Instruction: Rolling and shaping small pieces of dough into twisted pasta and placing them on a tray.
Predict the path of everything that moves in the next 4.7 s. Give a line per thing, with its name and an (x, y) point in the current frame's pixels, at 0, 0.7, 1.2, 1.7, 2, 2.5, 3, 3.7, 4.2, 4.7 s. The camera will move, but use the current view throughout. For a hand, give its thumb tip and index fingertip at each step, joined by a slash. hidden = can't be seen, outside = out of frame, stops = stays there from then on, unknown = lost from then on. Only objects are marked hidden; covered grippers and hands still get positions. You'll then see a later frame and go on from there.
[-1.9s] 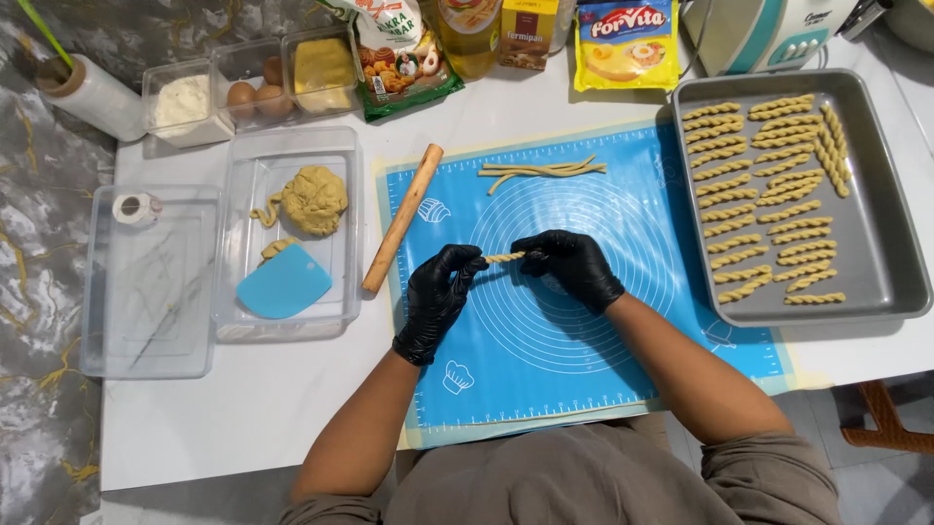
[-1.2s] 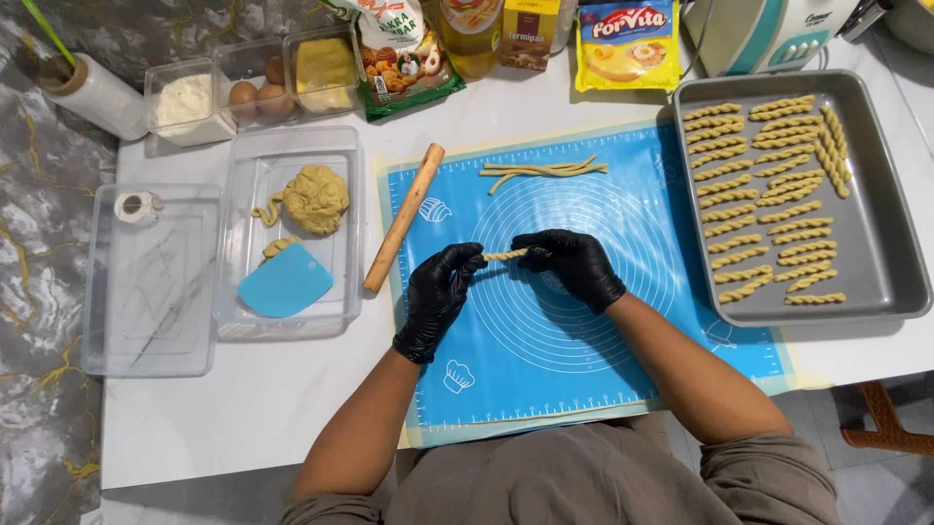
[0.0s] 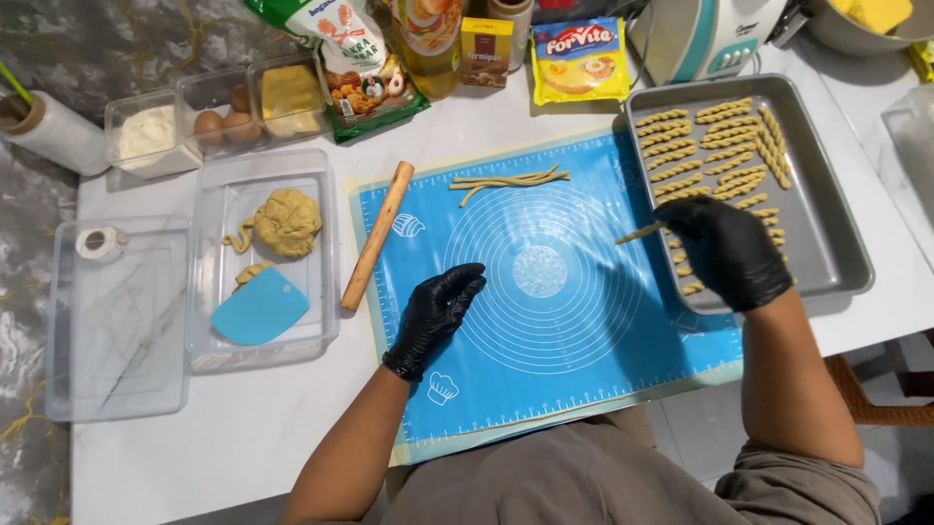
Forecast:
twisted dough piece: (639, 233) (786, 145) (802, 199) (813, 197) (811, 200) (806, 205) (800, 210) stops
dough strand: (509, 179) (509, 179) (509, 179) (509, 179) (509, 179) (509, 179) (509, 179) (484, 175) (479, 254) (503, 280)
left hand: (479, 285)/(484, 267) (479, 287)/(486, 270) (479, 287)/(486, 270) (481, 287)/(487, 270) (481, 288)/(487, 270) (479, 286)/(486, 270) (474, 281)/(485, 274) (467, 280)/(474, 257) (472, 293)/(472, 251) (462, 298)/(470, 271)
right hand: (670, 224)/(654, 214) (797, 144)/(800, 129) (798, 201)/(811, 187) (814, 192)/(811, 175) (788, 187)/(801, 143) (807, 172)/(818, 134) (591, 179)/(589, 158) (509, 146)/(516, 151) (504, 224)/(495, 218) (553, 273)/(548, 260)

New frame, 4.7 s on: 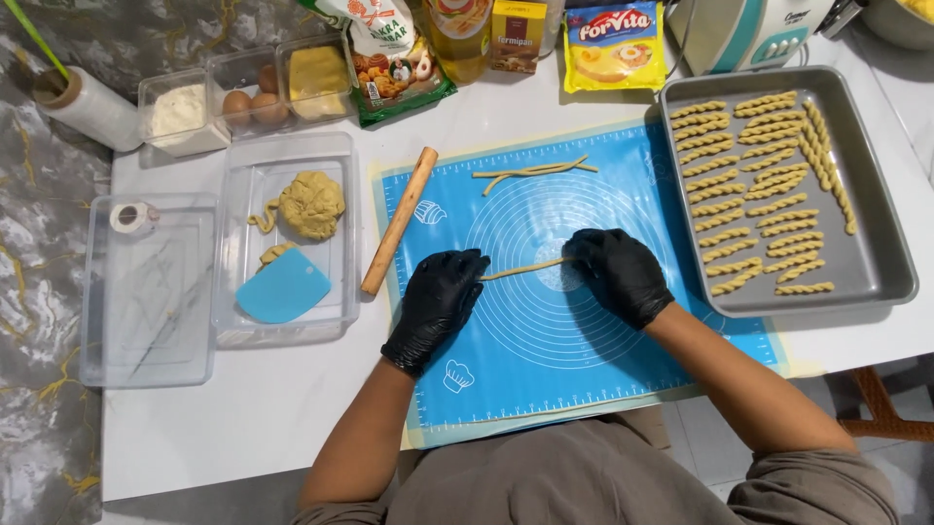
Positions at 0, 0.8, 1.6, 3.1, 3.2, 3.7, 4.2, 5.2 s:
dough strand: (522, 270) (520, 245) (524, 268) (515, 284) (519, 282) (538, 290) (539, 282) (512, 277)
left hand: (480, 285)/(490, 259) (531, 271)/(518, 223) (525, 327)/(518, 270) (505, 311)/(500, 258) (510, 300)/(503, 246) (537, 355)/(536, 298) (538, 344)/(535, 287) (489, 345)/(485, 305)
right hand: (574, 264)/(569, 251) (526, 268)/(520, 221) (540, 311)/(532, 264) (543, 313)/(535, 265) (546, 308)/(541, 259) (552, 332)/(543, 280) (548, 317)/(537, 267) (552, 250)/(537, 219)

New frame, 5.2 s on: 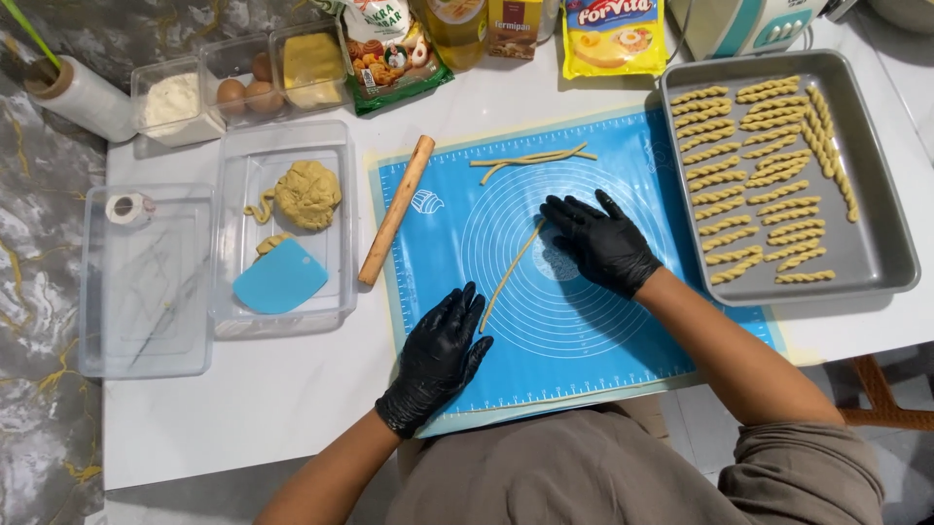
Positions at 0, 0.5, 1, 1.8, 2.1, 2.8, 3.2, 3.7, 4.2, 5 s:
dough strand: (512, 268) (503, 278) (496, 289) (507, 266) (501, 263) (504, 269) (496, 259) (504, 265) (500, 278) (487, 244)
left hand: (490, 336)/(486, 297) (517, 387)/(513, 335) (467, 333)/(471, 298) (500, 242)/(517, 215) (476, 259)/(491, 227) (462, 243)/(473, 222) (458, 242)/(466, 226) (493, 261)/(497, 233) (485, 266)/(498, 250) (464, 242)/(463, 229)
right hand: (553, 240)/(538, 209) (506, 244)/(486, 204) (489, 257)/(460, 223) (516, 346)/(486, 306) (525, 354)/(495, 311) (558, 356)/(525, 336) (535, 322)/(519, 319) (499, 265)/(500, 243) (490, 273)/(491, 207) (505, 250)/(498, 241)

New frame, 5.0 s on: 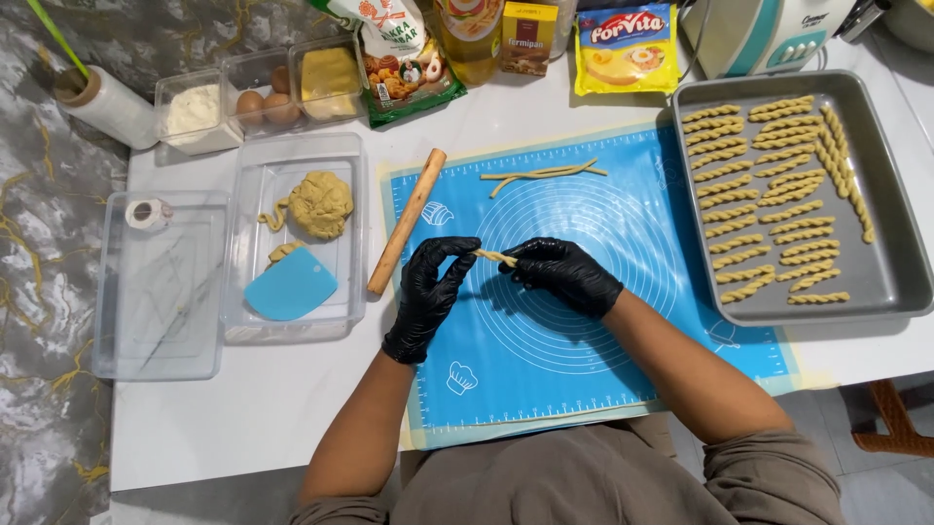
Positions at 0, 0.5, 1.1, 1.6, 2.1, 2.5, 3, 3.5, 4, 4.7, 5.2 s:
dough strand: (496, 257) (508, 260) (509, 260) (504, 257) (503, 258) (514, 268) (658, 280) (874, 170) (854, 221) (843, 223) (843, 223)
left hand: (473, 255)/(473, 242) (482, 254)/(482, 241) (475, 254)/(483, 258) (478, 253)/(482, 250) (481, 255)/(485, 252) (493, 261)/(497, 260) (521, 289)/(534, 260) (520, 296)/(534, 273) (523, 297)/(537, 274) (514, 284)/(527, 269) (504, 279)/(517, 264)
right hand: (514, 264)/(507, 254) (515, 262)/(510, 240) (517, 259)/(509, 237) (518, 254)/(510, 238) (519, 257)/(508, 241) (544, 264)/(523, 251) (664, 262)/(641, 245) (890, 168)/(894, 147) (852, 227)/(860, 207) (680, 181)/(676, 165) (600, 169)/(597, 170)

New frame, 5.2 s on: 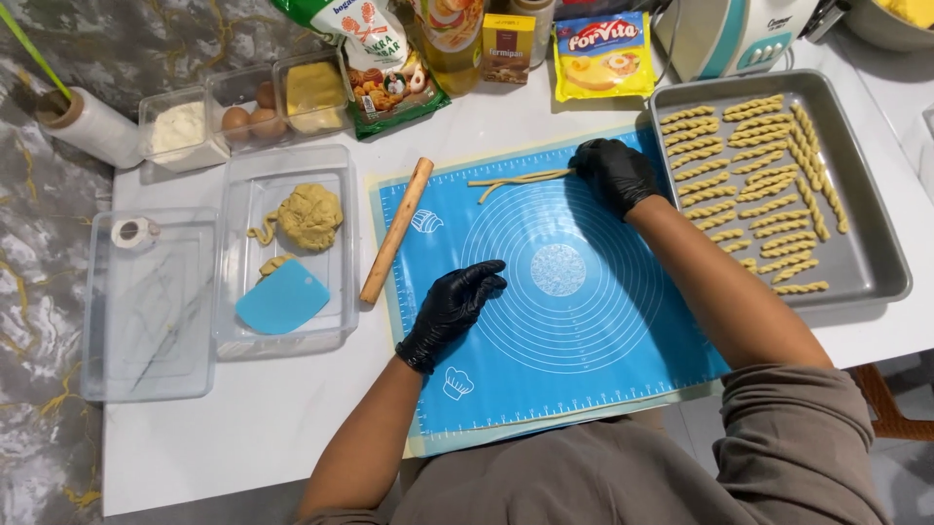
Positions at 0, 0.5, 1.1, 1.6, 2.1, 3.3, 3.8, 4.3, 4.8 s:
dough strand: (525, 179) (485, 191) (521, 279) (519, 282) (518, 252) (526, 313) (536, 323) (526, 289) (524, 300)
left hand: (492, 282)/(504, 266) (480, 267)/(450, 221) (482, 295)/(494, 276) (537, 348)/(538, 296) (525, 284)/(518, 233) (532, 379)/(517, 313) (495, 378)/(500, 337) (487, 346)/(492, 327) (499, 397)/(505, 347)
right hand: (581, 171)/(579, 172) (500, 192)/(496, 180) (565, 268)/(569, 261) (533, 333)/(523, 287) (515, 281)/(512, 232) (554, 356)/(536, 313) (583, 324)/(567, 299) (564, 244)/(560, 245) (548, 280)/(530, 242)

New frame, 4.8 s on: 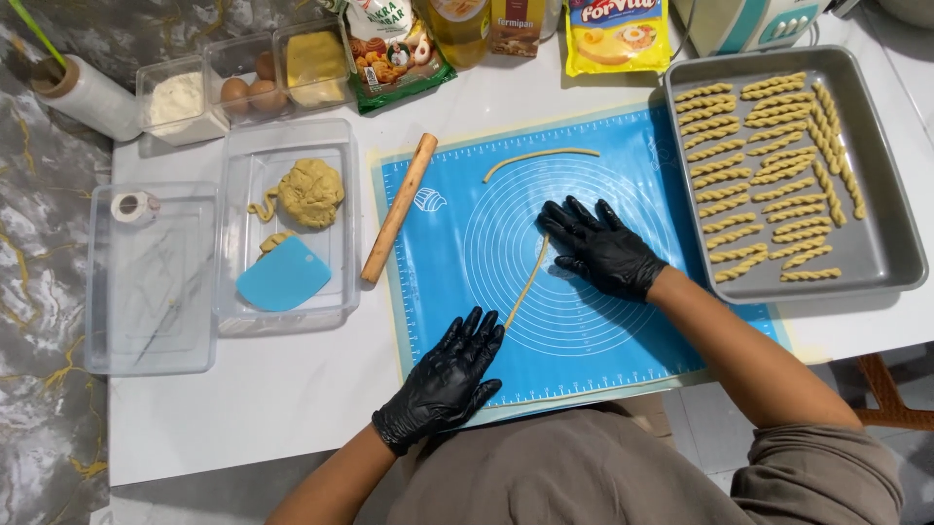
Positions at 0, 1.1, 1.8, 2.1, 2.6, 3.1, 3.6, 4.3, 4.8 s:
dough strand: (530, 281) (522, 298) (519, 282) (523, 278) (523, 281) (522, 271) (519, 261) (508, 268) (501, 244)
left hand: (502, 379)/(510, 329) (530, 409)/(547, 359) (520, 241)/(536, 207) (516, 244)/(534, 214) (477, 257)/(491, 237) (490, 241)/(491, 229) (507, 259)/(507, 239) (491, 258)/(494, 243) (477, 240)/(480, 228)
right hand: (555, 262)/(537, 222) (505, 259)/(480, 223) (513, 381)/(481, 343) (535, 387)/(503, 344) (569, 367)/(535, 351) (550, 348)/(530, 343) (517, 263)/(516, 247) (509, 251)/(476, 269) (520, 237)/(513, 232)

